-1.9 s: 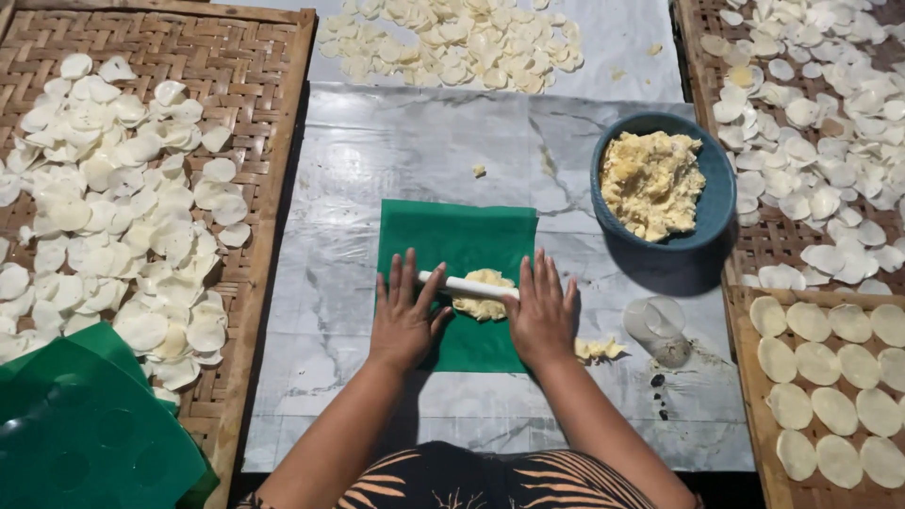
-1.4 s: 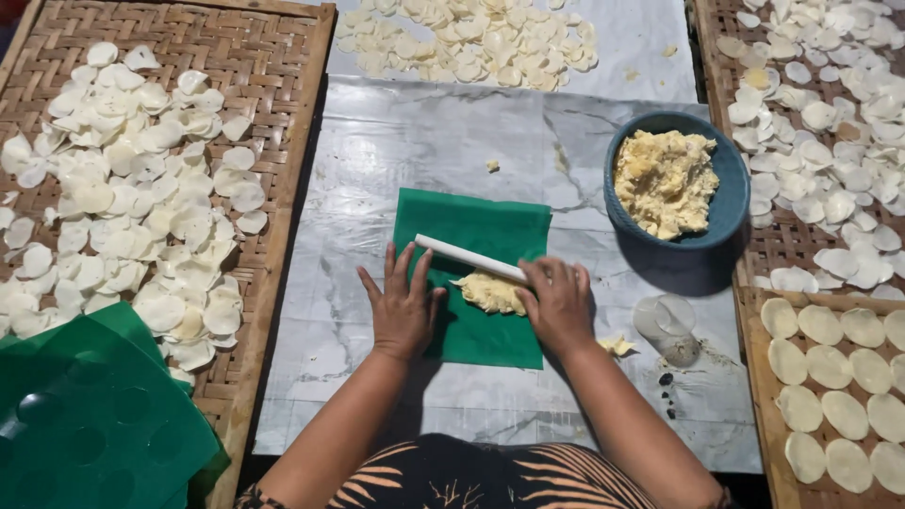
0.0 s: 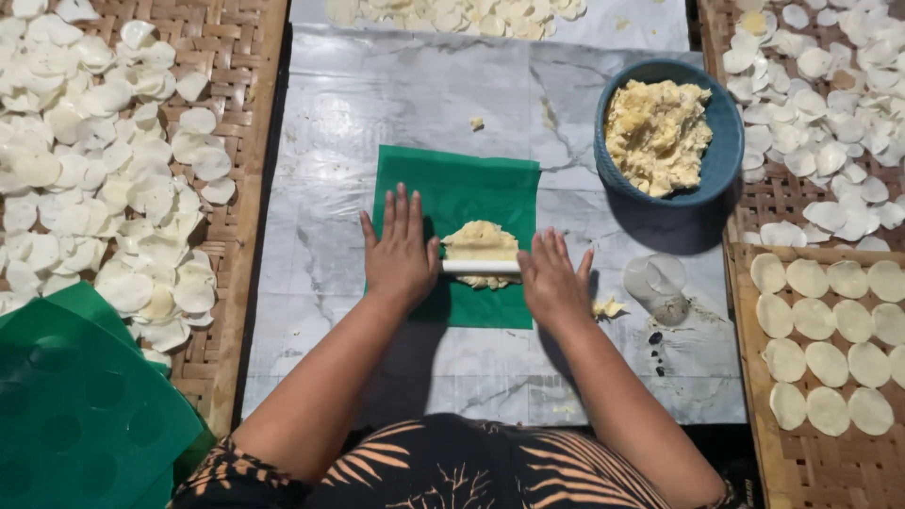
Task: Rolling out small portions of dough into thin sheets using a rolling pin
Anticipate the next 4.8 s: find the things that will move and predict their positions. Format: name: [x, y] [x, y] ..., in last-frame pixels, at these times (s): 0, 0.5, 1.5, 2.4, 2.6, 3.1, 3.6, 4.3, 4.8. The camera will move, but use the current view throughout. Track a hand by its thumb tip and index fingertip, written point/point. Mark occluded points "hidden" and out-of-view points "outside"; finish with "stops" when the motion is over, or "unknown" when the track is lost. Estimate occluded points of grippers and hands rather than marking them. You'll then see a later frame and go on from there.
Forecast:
white rolling pin: [484, 267] [480, 282] [472, 310] [497, 208] [491, 188] [481, 206] [481, 220] [493, 214] [490, 160]
green plastic sheet: [455, 238] [455, 238] [456, 240] [448, 176] stops
portion of yellow dough: [482, 254] [478, 260] [485, 264] [484, 219] [483, 206] [484, 205] [481, 201] [486, 211] [485, 202]
left hand: [437, 232]/[416, 189] [438, 249]/[414, 208] [433, 164]/[427, 157] [448, 182]/[437, 148] [448, 154]/[434, 117] [437, 170]/[418, 133] [430, 193]/[414, 154] [424, 200]/[422, 193] [454, 129]/[445, 101]
right hand: [520, 251]/[541, 226] [512, 254]/[533, 219] [508, 313]/[501, 297] [497, 208]/[517, 173] [493, 174]/[508, 144] [505, 188]/[525, 161] [518, 193]/[537, 159] [532, 236]/[531, 217] [519, 177]/[511, 148]

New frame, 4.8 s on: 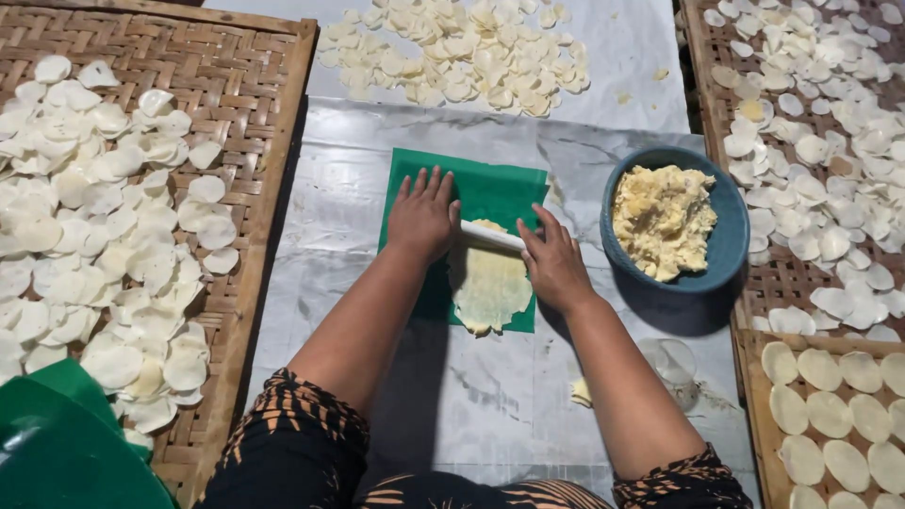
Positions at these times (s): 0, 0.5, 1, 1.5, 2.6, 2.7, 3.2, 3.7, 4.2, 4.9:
white rolling pin: [495, 238] [490, 269] [491, 275] [492, 257] [478, 289] [471, 294] [486, 309] [479, 270] [475, 267] [478, 286]
portion of yellow dough: [489, 277] [483, 306] [484, 305] [485, 303] [479, 310] [479, 310] [469, 299] [474, 291] stops
left hand: [460, 208]/[452, 179] [450, 258]/[447, 223] [451, 272]/[461, 253] [466, 231]/[454, 195] [465, 341]/[397, 267] [459, 338]/[387, 275] [429, 292]/[433, 268] [443, 246]/[429, 209] [442, 246]/[424, 205] [429, 238]/[410, 197]
right hand: [524, 256]/[517, 226] [513, 279]/[517, 246] [518, 287]/[510, 264] [509, 235]/[528, 219] [521, 309]/[513, 290] [510, 314]/[504, 288] [506, 332]/[501, 309] [501, 256]/[520, 229] [502, 256]/[530, 219] [516, 244]/[529, 212]

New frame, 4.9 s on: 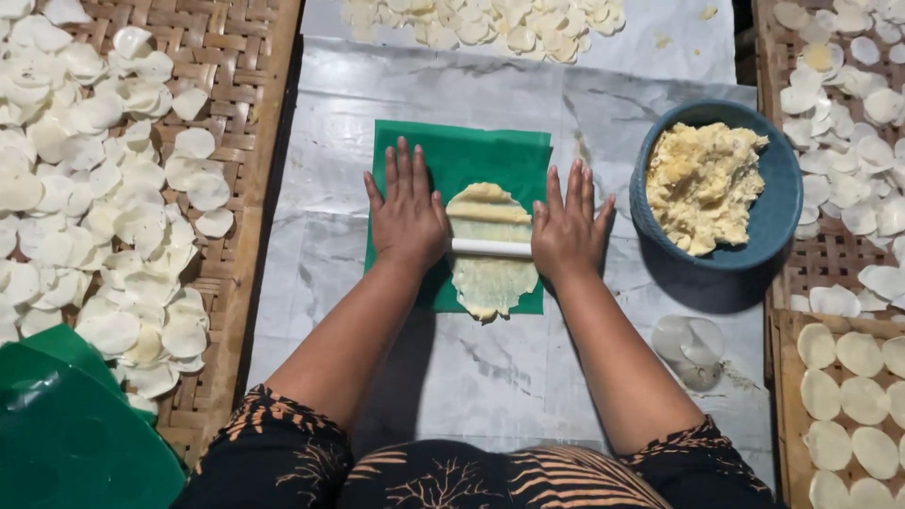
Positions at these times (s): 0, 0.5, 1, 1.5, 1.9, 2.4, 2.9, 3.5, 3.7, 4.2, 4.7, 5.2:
white rolling pin: [492, 247] [489, 259] [491, 269] [488, 314] [484, 258] [480, 222] [490, 216] [485, 223] [486, 225] [490, 202] [490, 205] [490, 196]
portion of yellow dough: [491, 252] [486, 244] [485, 242] [490, 256] [488, 254] [485, 253] [489, 252] [486, 243] [481, 239] [468, 241] [468, 239] [476, 234]
left hand: [440, 193]/[419, 146] [438, 240]/[422, 194] [439, 229]/[415, 182] [437, 320]/[426, 281] [476, 307]/[479, 289] [452, 227]/[442, 191] [461, 175]/[440, 138] [461, 198]/[438, 147] [493, 295]/[479, 244] [494, 306]/[482, 260] [492, 305]/[481, 255] [455, 261]/[446, 214]
right hand: [536, 202]/[552, 166] [534, 246]/[548, 210] [537, 235]/[551, 199] [534, 326]/[550, 290] [548, 277]/[547, 258] [506, 221]/[532, 183] [507, 190]/[525, 157] [503, 219]/[533, 173] [497, 222]/[525, 179] [452, 164]/[468, 133] [459, 162]/[477, 118] [460, 160]/[476, 113]

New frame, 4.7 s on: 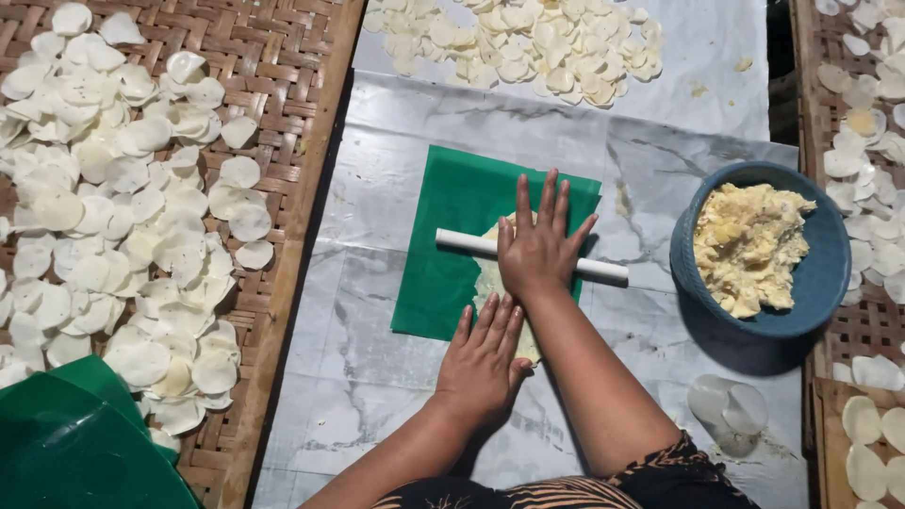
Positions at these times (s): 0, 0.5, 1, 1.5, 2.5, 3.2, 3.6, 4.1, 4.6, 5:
white rolling pin: [532, 256] [534, 247] [534, 258] [535, 234] [542, 236] [539, 239] [540, 236] [541, 216] [540, 216] [541, 190]
portion of yellow dough: [509, 290] [520, 287] [521, 294] [521, 292] [524, 290] [526, 280] [521, 286] [524, 285] [523, 282] [521, 275]
left hand: [530, 359]/[522, 307] [498, 314]/[492, 266] [495, 256]/[487, 217] [498, 198]/[488, 157] [510, 173]/[492, 132] [504, 182]/[478, 134] [486, 229]/[499, 210] [505, 211]/[492, 167] [503, 204]/[491, 167] [512, 144]/[496, 109]
right hand: [504, 211]/[526, 169] [505, 209]/[525, 164] [544, 269]/[565, 228] [546, 199]/[565, 167] [552, 198]/[574, 167] [553, 215]/[583, 177] [563, 251]/[560, 229] [558, 222]/[586, 186] [555, 215]/[587, 185] [561, 155]/[596, 127]

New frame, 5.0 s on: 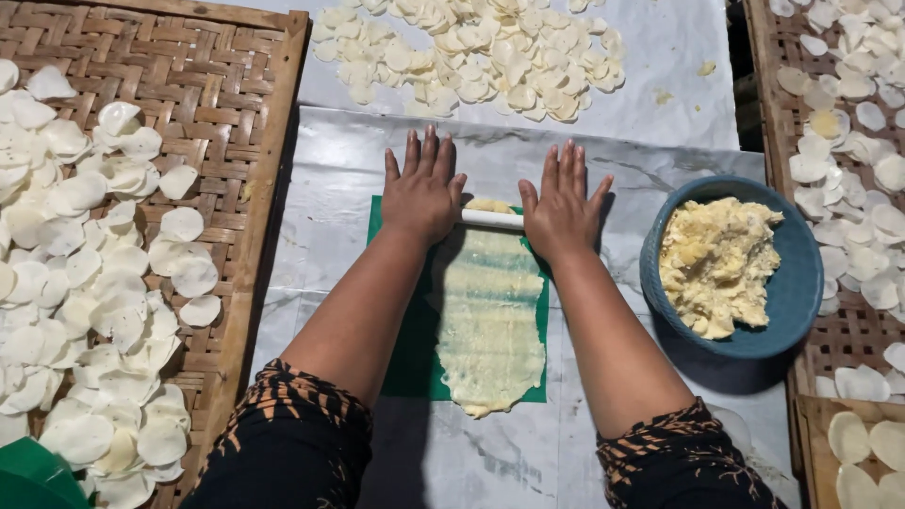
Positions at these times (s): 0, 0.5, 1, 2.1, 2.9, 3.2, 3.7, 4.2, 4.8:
white rolling pin: [502, 221] [501, 259] [499, 208] [494, 200] [498, 216] [504, 222] [498, 219] [489, 224] [487, 223]
small strip of dough: hidden hidden hidden [484, 178] [549, 173] [561, 345] [550, 402] stops
left hand: [467, 177]/[449, 140] [453, 246]/[439, 201] [458, 150]/[437, 114] [455, 132]/[427, 92] [461, 149]/[430, 107] [470, 183]/[450, 138] [433, 226]/[442, 194] [412, 220]/[409, 203] [406, 217]/[420, 199]
right hand: [519, 183]/[554, 151] [515, 264]/[550, 222] [508, 159]/[535, 127] [495, 182]/[500, 167] [565, 172]/[562, 174] [568, 328]/[567, 326] [590, 285]/[589, 272] [644, 304]/[679, 267] [566, 296]/[559, 273]

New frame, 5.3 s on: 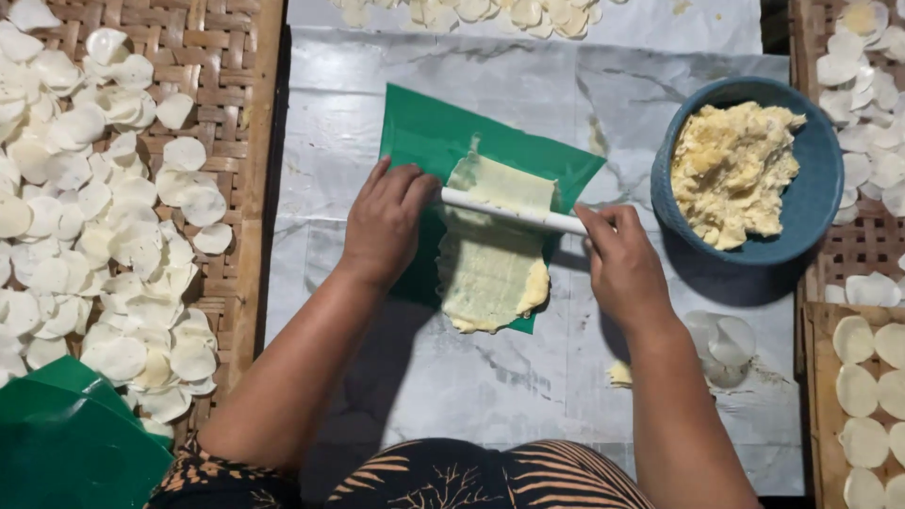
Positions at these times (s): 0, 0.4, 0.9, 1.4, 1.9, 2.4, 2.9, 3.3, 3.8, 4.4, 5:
white rolling pin: [520, 216] [524, 261] [521, 101] [517, 251] [511, 278] [504, 303] [510, 282] [513, 246] [511, 270] [503, 292] [496, 347]
green plastic sheet: [477, 209] [486, 227] [463, 224] [443, 217] stops
portion of yellow dough: [495, 243] [499, 276] [483, 243] [483, 243] [485, 232] [478, 233] [483, 228] [489, 228] [488, 231] [487, 232] [481, 258]
left hand: [432, 192]/[437, 178] [446, 290]/[429, 208] [440, 298]/[410, 224] [345, 264]/[343, 239] [468, 236]/[451, 191] [460, 292]/[438, 248] [470, 261]/[457, 216] [483, 192]/[463, 145] [476, 240]/[456, 189] [454, 237]/[439, 187] [435, 342]/[431, 305]
right hand: [595, 241]/[579, 209] [607, 301]/[599, 284] [605, 133]/[594, 124] [615, 257]/[600, 242] [564, 253]/[572, 232] [548, 298]/[577, 263] [552, 280]/[583, 247] [552, 208]/[581, 172] [547, 259]/[585, 223] [560, 258]/[581, 220] [549, 364]/[566, 327]

